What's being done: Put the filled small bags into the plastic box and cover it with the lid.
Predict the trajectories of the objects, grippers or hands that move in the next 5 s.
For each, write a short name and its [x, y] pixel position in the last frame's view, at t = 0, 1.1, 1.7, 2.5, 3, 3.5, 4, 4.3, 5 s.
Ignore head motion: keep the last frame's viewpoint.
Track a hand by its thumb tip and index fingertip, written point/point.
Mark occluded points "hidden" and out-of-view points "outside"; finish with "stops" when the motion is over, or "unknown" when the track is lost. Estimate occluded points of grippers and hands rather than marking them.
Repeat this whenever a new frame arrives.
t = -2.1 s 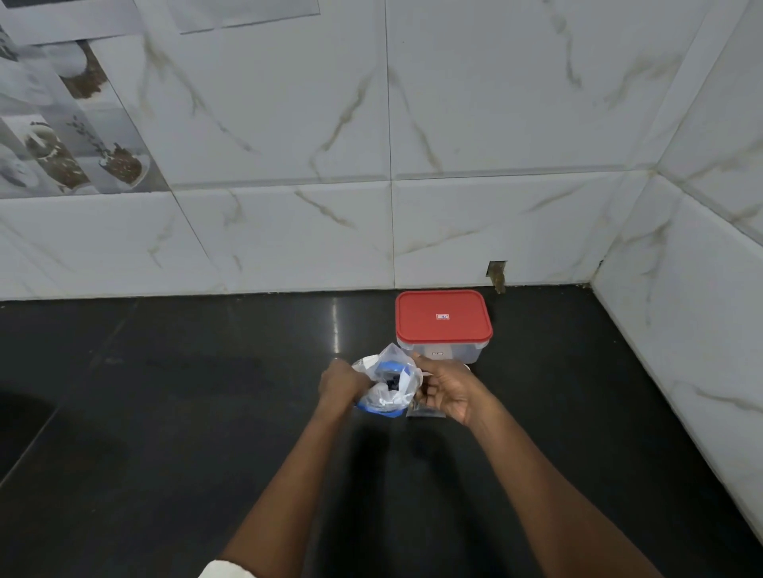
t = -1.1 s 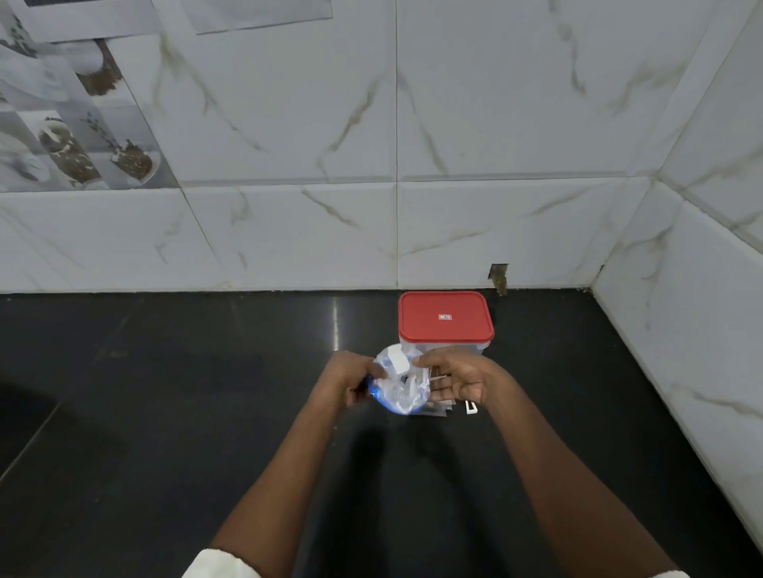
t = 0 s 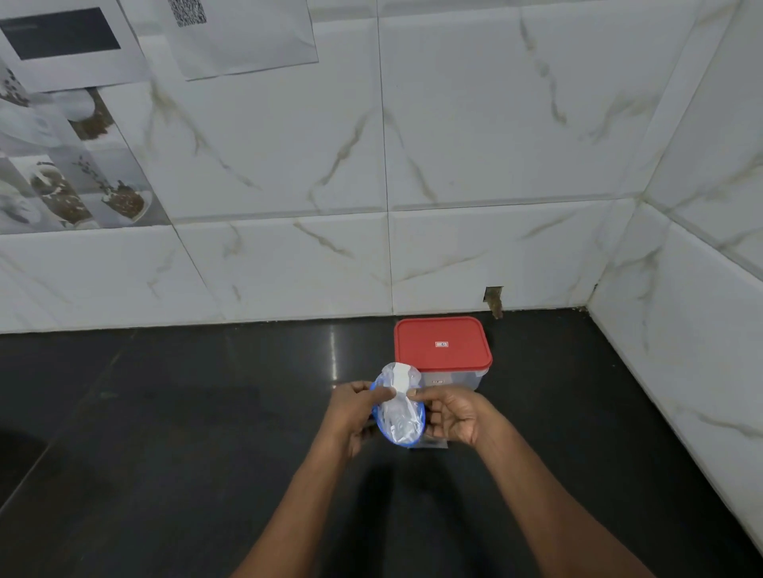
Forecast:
large clear bag with blue zipper: [399, 405] [384, 393] [415, 370] [408, 368] [417, 356] [417, 350] [427, 357] [421, 363] [411, 336]
left hand: [392, 399]/[389, 395] [373, 420]/[371, 399] [374, 403]/[373, 395] [370, 412]/[366, 402] [365, 394]/[373, 390] [362, 373]/[375, 370] [408, 437]/[405, 425] [377, 388]/[389, 388] [383, 381]/[391, 373]
right hand: [406, 405]/[405, 401] [418, 391]/[429, 384] [467, 337]/[466, 337] [423, 306]/[425, 313] [427, 297]/[433, 296] [441, 296]/[451, 308] [471, 300]/[466, 303] [446, 292]/[448, 301] [448, 383]/[440, 384]

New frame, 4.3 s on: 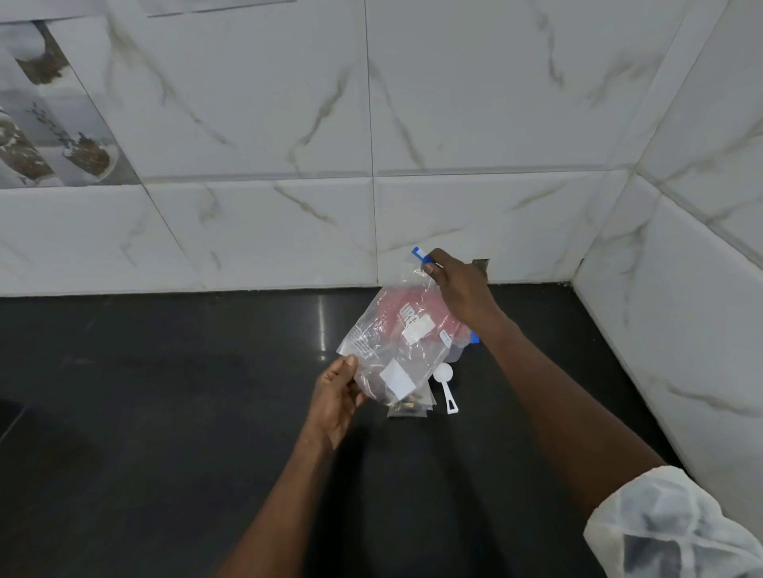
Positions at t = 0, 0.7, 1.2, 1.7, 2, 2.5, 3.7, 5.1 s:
large clear bag with blue zipper: [402, 333] [392, 305] [406, 336] [387, 356] [391, 343] [390, 346] [408, 308] [412, 344]
left hand: [357, 357]/[368, 358] [363, 350]/[372, 342] [333, 329]/[340, 327] [409, 294]/[406, 296] [391, 275]/[389, 274] [413, 276]/[409, 271] [372, 311]/[373, 284] [366, 327]/[370, 321]
right hand: [429, 261]/[431, 271] [428, 353]/[420, 353] [429, 357]/[423, 351] [440, 365]/[434, 362] [446, 369]/[447, 354] [442, 369]/[439, 352] [456, 297]/[451, 288] [460, 280]/[450, 276]

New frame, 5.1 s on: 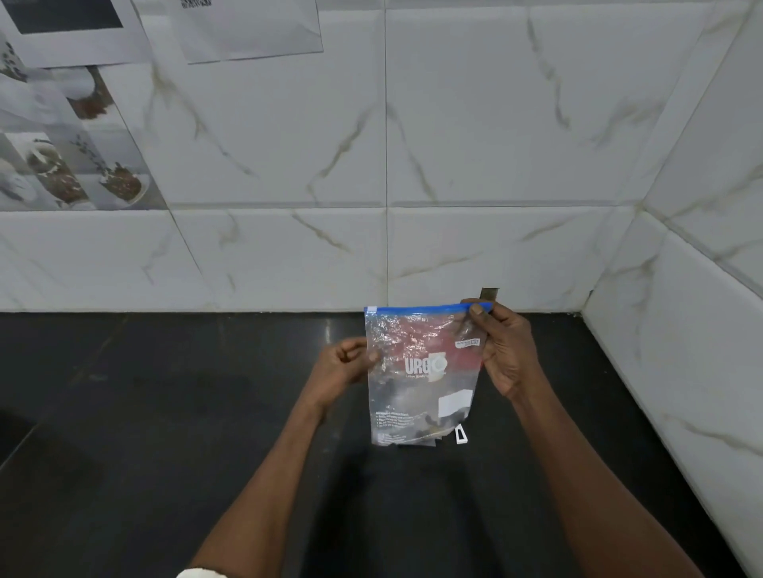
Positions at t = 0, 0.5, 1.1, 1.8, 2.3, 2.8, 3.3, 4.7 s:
large clear bag with blue zipper: [423, 372] [415, 365] [403, 376] [414, 372] [401, 358] [389, 337] [366, 337] [356, 356]
left hand: [377, 353]/[381, 348] [371, 322]/[374, 323] [385, 326]/[392, 325] [380, 322]/[389, 320] [356, 314]/[363, 310] [336, 286]/[343, 286] [332, 350]/[326, 314] [332, 353]/[322, 330]
right hand: [471, 310]/[462, 306] [459, 319]/[457, 310] [379, 313]/[378, 312] [416, 323]/[418, 325] [460, 315]/[460, 316] [420, 372]/[419, 351] [405, 381]/[404, 368] [378, 409]/[375, 411]

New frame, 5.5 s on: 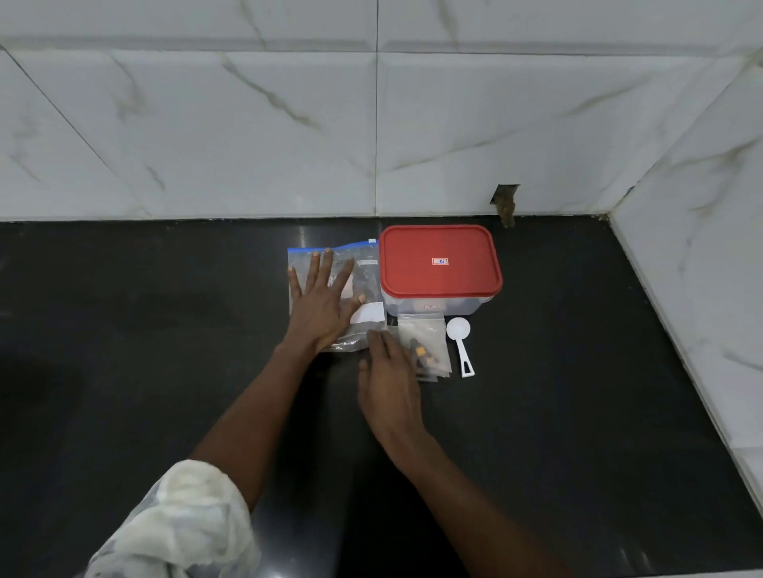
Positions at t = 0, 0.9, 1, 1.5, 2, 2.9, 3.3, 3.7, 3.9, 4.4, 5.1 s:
large clear bag with blue zipper: [340, 293] [356, 300] stops
red plastic lid: [440, 261] [440, 261] [440, 261] [440, 261] [431, 249] [340, 381] [331, 377] stops
small clear bag of nuts: [423, 346] [423, 346] [423, 346] [423, 346] [423, 346] [423, 346] [423, 346] [426, 348] [430, 344] [425, 345] [462, 256]
left hand: [360, 293]/[348, 262] [374, 342]/[386, 339] [361, 305]/[373, 306] [378, 282]/[387, 280] [342, 227]/[364, 263] [288, 369]/[278, 362] [280, 362]/[269, 354] [278, 358]/[271, 348] [361, 335]/[355, 331] [421, 343]/[421, 341] [398, 278]/[386, 256]
right hand: [369, 364]/[371, 330] [446, 336]/[438, 328] [491, 295]/[484, 293] [504, 269]/[495, 270] [499, 264]/[501, 252] [409, 374]/[397, 381] [442, 352]/[450, 358] [436, 359]/[442, 358] [440, 355]/[440, 355] [442, 350]/[442, 350] [490, 259]/[481, 251]

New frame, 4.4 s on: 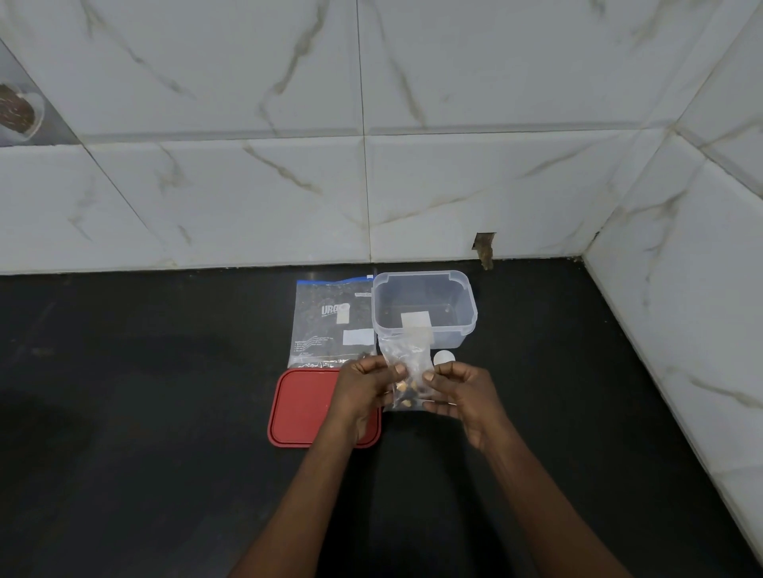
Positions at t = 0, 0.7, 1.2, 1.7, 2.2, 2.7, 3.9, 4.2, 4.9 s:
small clear bag of nuts: [409, 373] [444, 295] [431, 308] [428, 315] [427, 313] [435, 314] hidden hidden hidden
small clear bag of nuts: hidden [407, 381] [407, 381] [407, 381] [407, 381] [406, 381] [423, 302] [425, 313] [422, 316]
left hand: [404, 370]/[404, 368] [384, 314]/[375, 295] [386, 322]/[380, 313] [386, 323]/[379, 312] [388, 322]/[379, 312] [387, 325]/[380, 313] [380, 318]/[379, 313] stops
right hand: [423, 376]/[424, 377] [467, 296]/[459, 289] [448, 301]/[448, 290] [427, 317]/[432, 307] [427, 296]/[432, 298] [425, 380]/[426, 377] [440, 296]/[439, 292] [446, 293]/[441, 288] [429, 313]/[422, 305]

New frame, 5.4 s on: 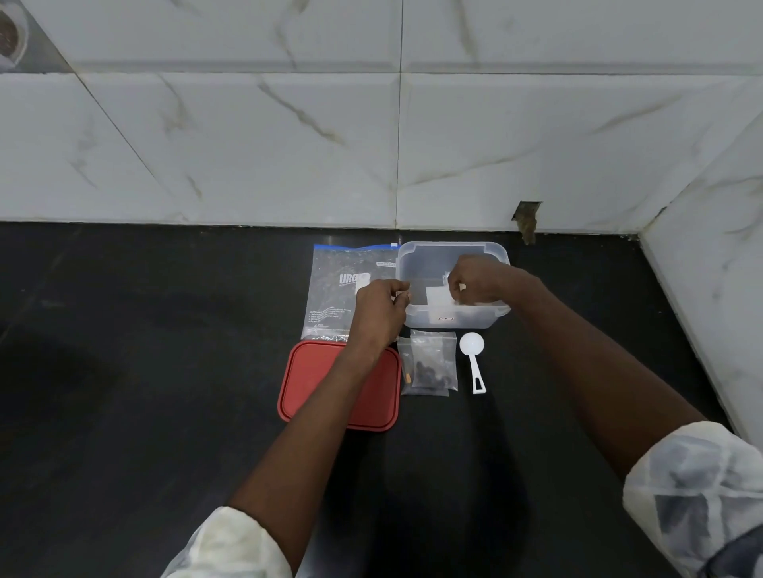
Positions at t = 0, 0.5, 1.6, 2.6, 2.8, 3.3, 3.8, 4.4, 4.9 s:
small clear bag of nuts: [453, 291] [454, 293] [469, 289] stops
small clear bag of dark pieces: [433, 362] [433, 362] [427, 356] [443, 275] [430, 284] [431, 291] [417, 294] [428, 291] [428, 291]
right hand: [458, 295]/[456, 300] [466, 294]/[462, 285] [426, 366]/[444, 366] [466, 276]/[466, 274] [444, 287]/[448, 280] [439, 281]/[442, 263] [406, 296]/[411, 293] [450, 352]/[449, 358] [435, 369]/[433, 359]

